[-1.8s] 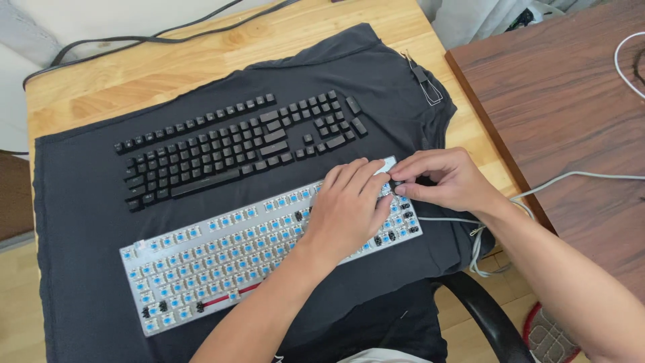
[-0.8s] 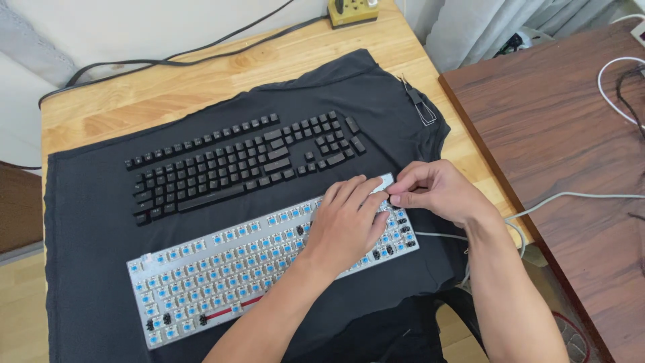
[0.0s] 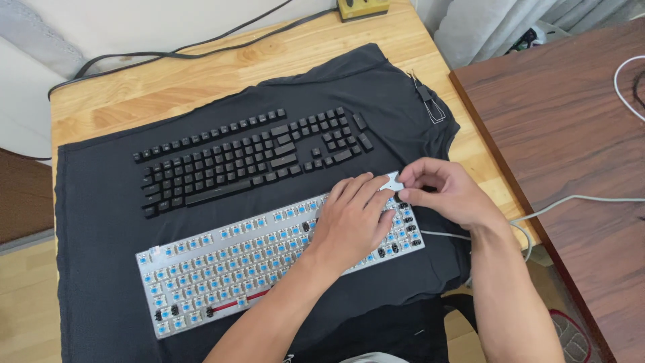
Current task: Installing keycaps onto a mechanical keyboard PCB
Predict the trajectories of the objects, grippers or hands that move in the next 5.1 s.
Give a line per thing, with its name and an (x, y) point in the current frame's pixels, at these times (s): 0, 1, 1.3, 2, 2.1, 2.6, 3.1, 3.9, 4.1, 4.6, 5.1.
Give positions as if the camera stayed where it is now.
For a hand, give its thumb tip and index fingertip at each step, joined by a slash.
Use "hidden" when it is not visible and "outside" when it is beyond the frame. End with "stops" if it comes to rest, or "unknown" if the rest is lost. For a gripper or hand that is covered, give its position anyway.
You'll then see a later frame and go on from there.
long black keycap: (360, 121) (365, 115) (397, 131) (406, 208) (406, 208) stops
right hand: (396, 196)/(397, 178) (366, 120)/(369, 106) (393, 139)/(400, 122) (402, 215)/(410, 199) (401, 217)/(409, 200) (403, 215)/(412, 213) (402, 215)/(412, 212) (403, 215)/(411, 212) (411, 211)/(415, 207) (377, 150)/(372, 133) (378, 151)/(370, 128)

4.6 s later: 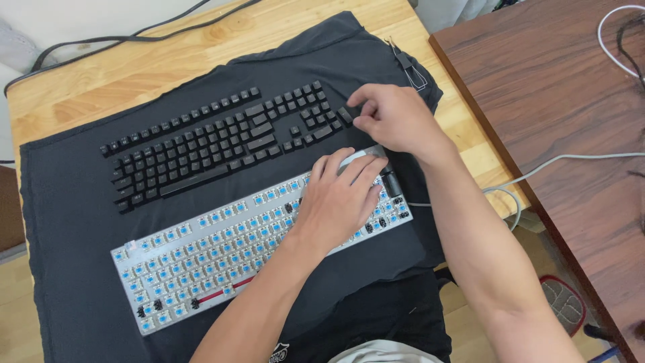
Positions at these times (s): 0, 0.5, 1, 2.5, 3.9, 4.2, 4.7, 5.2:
long black keycap: (346, 116) (353, 110) (407, 158) (401, 209) stops
small black keycap: (336, 125) (336, 125) (336, 125) (336, 125) (336, 125) (336, 125) (337, 127) (356, 114)
left hand: (377, 186)/(383, 162) (375, 186)/(383, 162) (385, 193)/(386, 162) (394, 202)/(391, 164) (398, 204)/(381, 159) (383, 229)/(369, 188) (380, 235)/(375, 217) (382, 236)/(377, 226)
right hand: (358, 123)/(352, 106) (359, 124)/(349, 100) (405, 173)/(407, 142) (409, 216)/(408, 223) (406, 211)/(413, 196) (405, 181)/(411, 172) (346, 130)/(340, 120) (361, 122)/(357, 111)

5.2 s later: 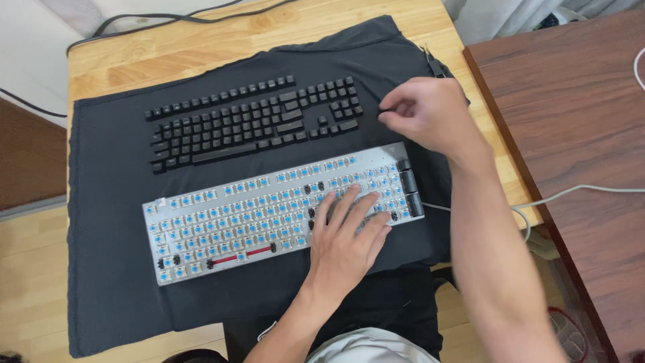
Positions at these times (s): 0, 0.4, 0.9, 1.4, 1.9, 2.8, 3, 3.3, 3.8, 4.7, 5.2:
small black keycap: (382, 110) (392, 154) (406, 213) stops
wide black keycap: (348, 125) (348, 125) (348, 125) (348, 125) (348, 125) (351, 125) (352, 131) (363, 122) (391, 216) stops
left hand: (391, 227)/(388, 217) (396, 227)/(395, 215) (396, 227)/(402, 215) (394, 225)/(403, 218) (393, 227)/(393, 220) (389, 227)/(387, 219) (389, 228)/(387, 220) (389, 227)/(387, 219) (391, 227)/(380, 210) (389, 223)/(385, 222) (384, 221)/(377, 231)
right hand: (386, 119)/(384, 107) (415, 208)/(413, 200) (414, 216)/(408, 215) (418, 213)/(410, 216) (418, 216)/(407, 215) (358, 134)/(353, 124) (362, 133)/(355, 128) (369, 126)/(367, 123) (404, 216)/(401, 215) (398, 217)/(396, 218) (395, 222)/(393, 225)

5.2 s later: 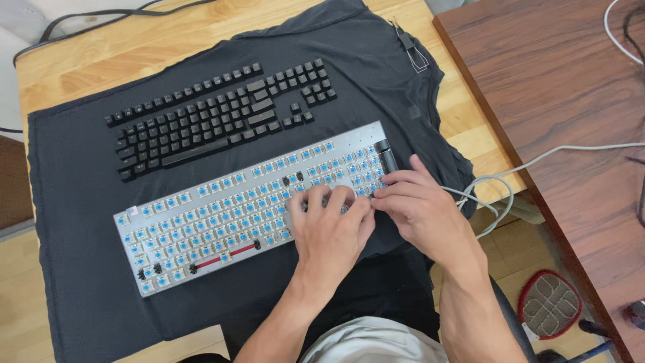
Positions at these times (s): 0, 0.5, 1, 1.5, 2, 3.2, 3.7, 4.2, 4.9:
small black keycap: (331, 94) (331, 94) (331, 94) (330, 92) (351, 99) (387, 180) stops
left hand: (366, 205)/(359, 217) (357, 209)/(355, 219) (362, 204)/(361, 205) (362, 205)/(361, 206) (365, 209)/(371, 194) (381, 203)/(379, 183) (381, 203)/(375, 181) (379, 203)/(375, 182) (375, 203)/(373, 186)
right hand: (378, 204)/(377, 208) (363, 176)/(363, 167) (329, 107)/(334, 84) (330, 103)/(334, 79) (352, 103)/(349, 95) (394, 186)/(388, 183) (390, 193)/(385, 186) (389, 191)/(385, 186) (333, 84)/(334, 76)

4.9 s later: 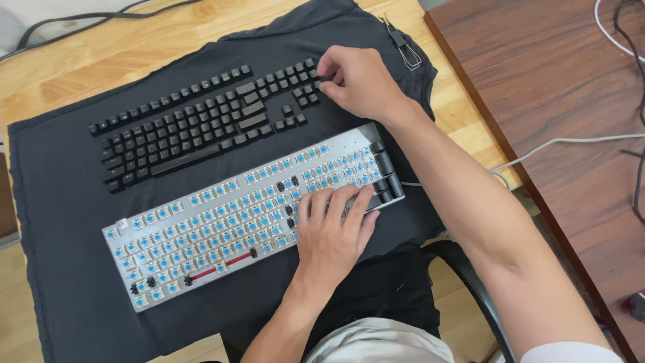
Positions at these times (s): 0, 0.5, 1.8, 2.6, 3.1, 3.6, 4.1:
small black keycap: (319, 84) (319, 84) (376, 173) stops
right hand: (324, 85)/(324, 77) (323, 90)/(328, 80) (383, 182)/(380, 180) (384, 187)/(377, 175) (376, 131)/(377, 130) (317, 76)/(317, 68) (321, 72)/(318, 65)

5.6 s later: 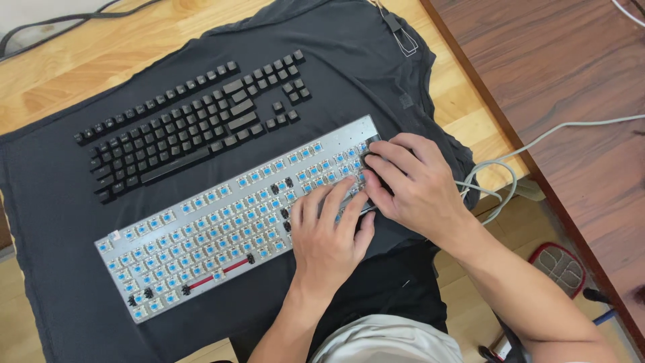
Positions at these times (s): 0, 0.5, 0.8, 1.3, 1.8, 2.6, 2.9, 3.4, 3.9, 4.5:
small black keycap: (298, 55) (298, 55) (298, 55) (298, 55) (301, 55) (364, 143) (363, 147) stops
left hand: (369, 208)/(366, 194) (370, 207)/(368, 192) (371, 208)/(367, 193) (370, 210)/(360, 201) (368, 208)/(360, 201) (349, 163)/(346, 144) (357, 155)/(355, 145) (349, 160)/(349, 151) (333, 174)/(339, 159) (333, 180)/(335, 160)
right hand: (367, 166)/(366, 158) (373, 166)/(373, 165) (379, 116)/(381, 126) (322, 69)/(317, 60) (304, 60)/(297, 50) (366, 144)/(362, 137) (366, 151)/(361, 142) (361, 150)/(357, 144) (358, 150)/(355, 141) (305, 102)/(304, 86)

